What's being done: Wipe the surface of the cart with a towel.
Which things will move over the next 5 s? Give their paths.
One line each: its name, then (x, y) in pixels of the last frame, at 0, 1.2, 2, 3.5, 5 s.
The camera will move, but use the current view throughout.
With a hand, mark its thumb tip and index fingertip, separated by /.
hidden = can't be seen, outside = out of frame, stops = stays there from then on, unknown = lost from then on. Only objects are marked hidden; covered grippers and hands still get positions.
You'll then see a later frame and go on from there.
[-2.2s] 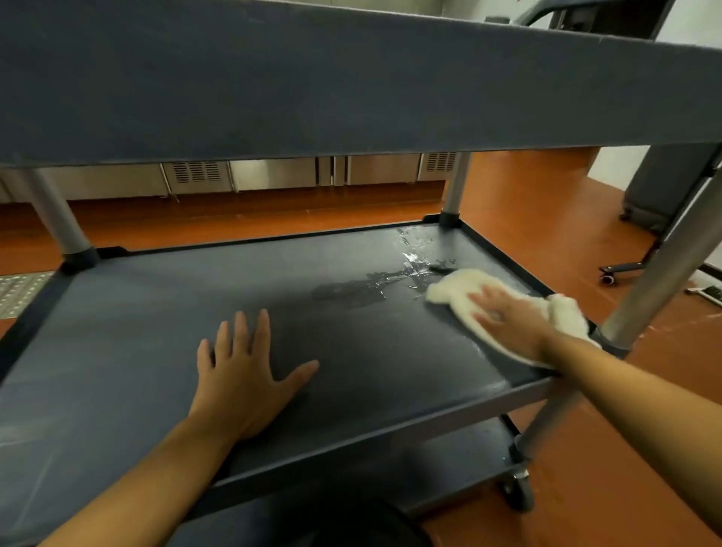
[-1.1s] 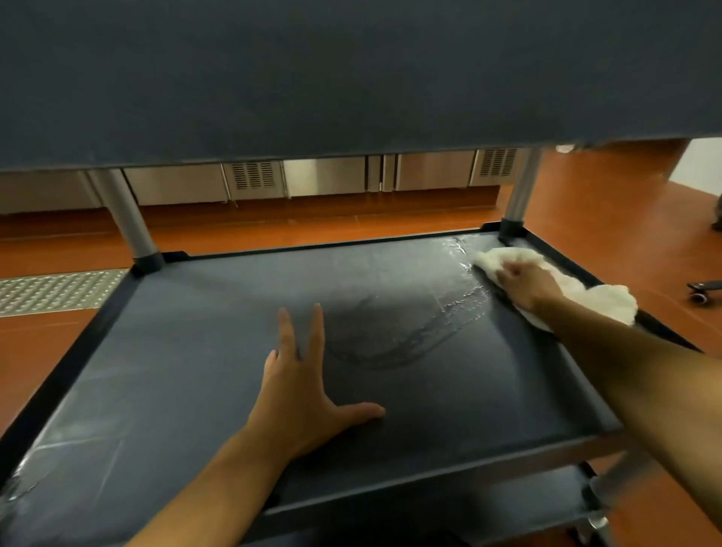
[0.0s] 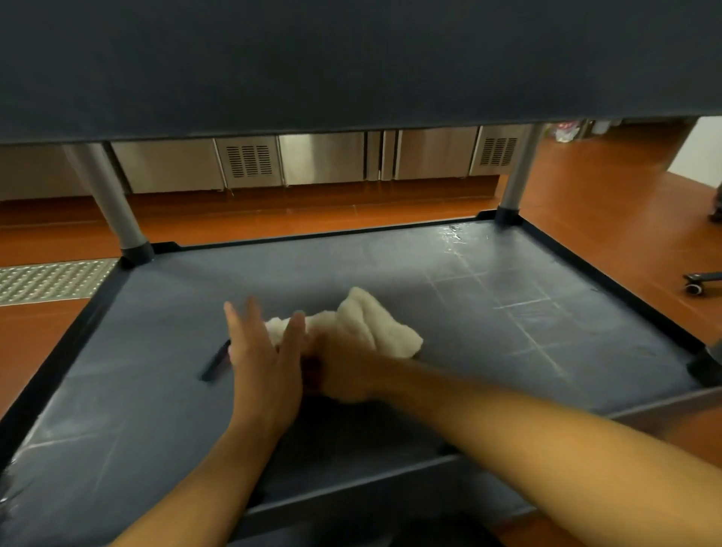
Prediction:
white towel: (352, 325) (364, 252) (518, 300) (495, 273) (234, 381)
left hand: (302, 310)/(259, 290) (366, 379)/(314, 325) (357, 391)/(295, 330) (254, 299)/(244, 285) (142, 291)/(157, 275)
right hand: (294, 358)/(286, 344) (328, 252)/(324, 244) (486, 301)/(475, 284) (446, 266)/(445, 267) (182, 446)/(169, 439)

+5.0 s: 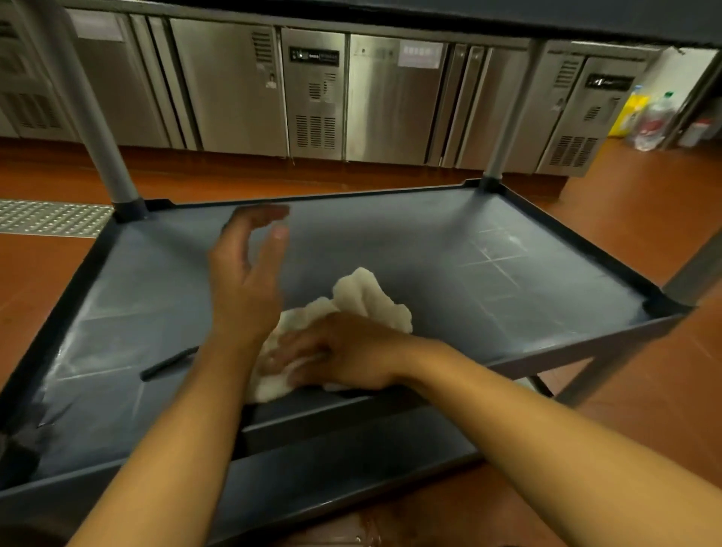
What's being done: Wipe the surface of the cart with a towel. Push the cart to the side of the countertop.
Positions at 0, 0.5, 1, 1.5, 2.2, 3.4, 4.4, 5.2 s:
white towel: (336, 325) (359, 344) (160, 471) hidden hidden outside outside outside
left hand: (279, 224)/(287, 214) (285, 380)/(295, 351) (121, 492)/(104, 410) unknown
right hand: (290, 373)/(275, 366) (337, 362)/(331, 361) (128, 401)/(139, 425) unknown

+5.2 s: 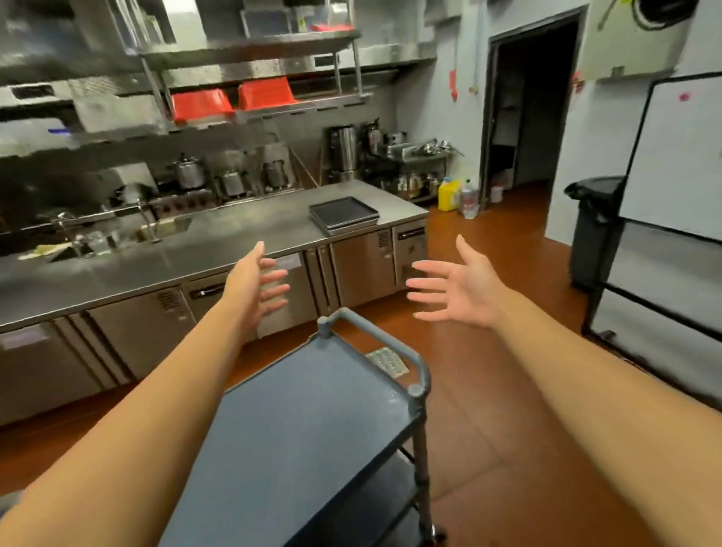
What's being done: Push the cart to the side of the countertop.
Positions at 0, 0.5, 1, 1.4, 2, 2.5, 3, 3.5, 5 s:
grey three-shelf utility cart: (305, 451) (305, 451) (305, 451) (305, 451) (305, 451) (336, 357) (347, 325) (381, 284) (326, 235)
left hand: (264, 247)/(282, 263) (393, 218)/(397, 234) (425, 209)/(428, 223) (401, 222)/(399, 237) (373, 324)/(384, 343) (381, 341)/(393, 362) (399, 324)/(407, 337) (422, 284)/(435, 295) (364, 234)/(370, 247)
right hand: (454, 237)/(413, 269) (561, 205)/(516, 239) (529, 178)/(504, 205) (476, 181)/(461, 206) (380, 247)/(383, 272) (387, 310)/(363, 322) (394, 306)/(377, 307) (415, 274)/(405, 275) (363, 240)/(354, 243)

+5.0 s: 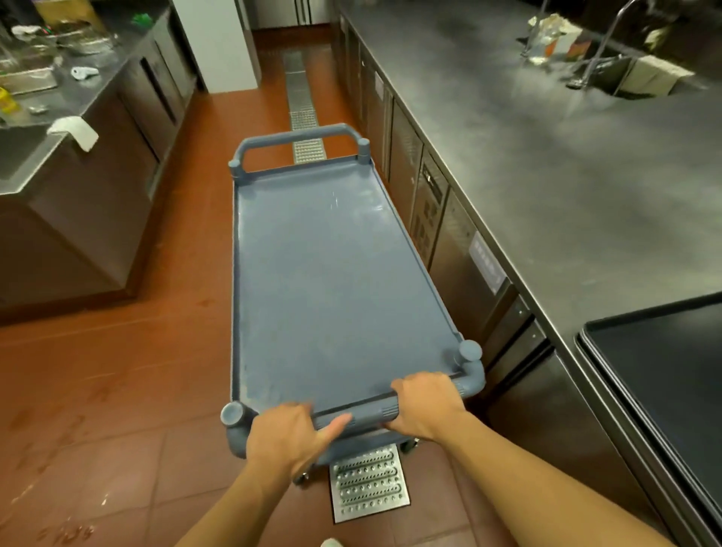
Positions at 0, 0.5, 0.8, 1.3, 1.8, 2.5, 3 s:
grey three-shelf utility cart: (327, 288) (354, 221) (382, 200) (413, 186) (420, 204) (425, 252) (429, 244)
left hand: (349, 414)/(303, 428) (396, 329)/(361, 331) (413, 301)/(378, 303) (443, 282)/(406, 288) (451, 312)/(411, 320) (467, 372)/(418, 378) (456, 340)/(421, 348)
right hand: (378, 419)/(397, 391) (425, 333)/(427, 305) (436, 306)/(442, 290) (458, 291)/(466, 278) (466, 321)/(475, 303) (492, 375)/(496, 361) (475, 329)/(471, 317)

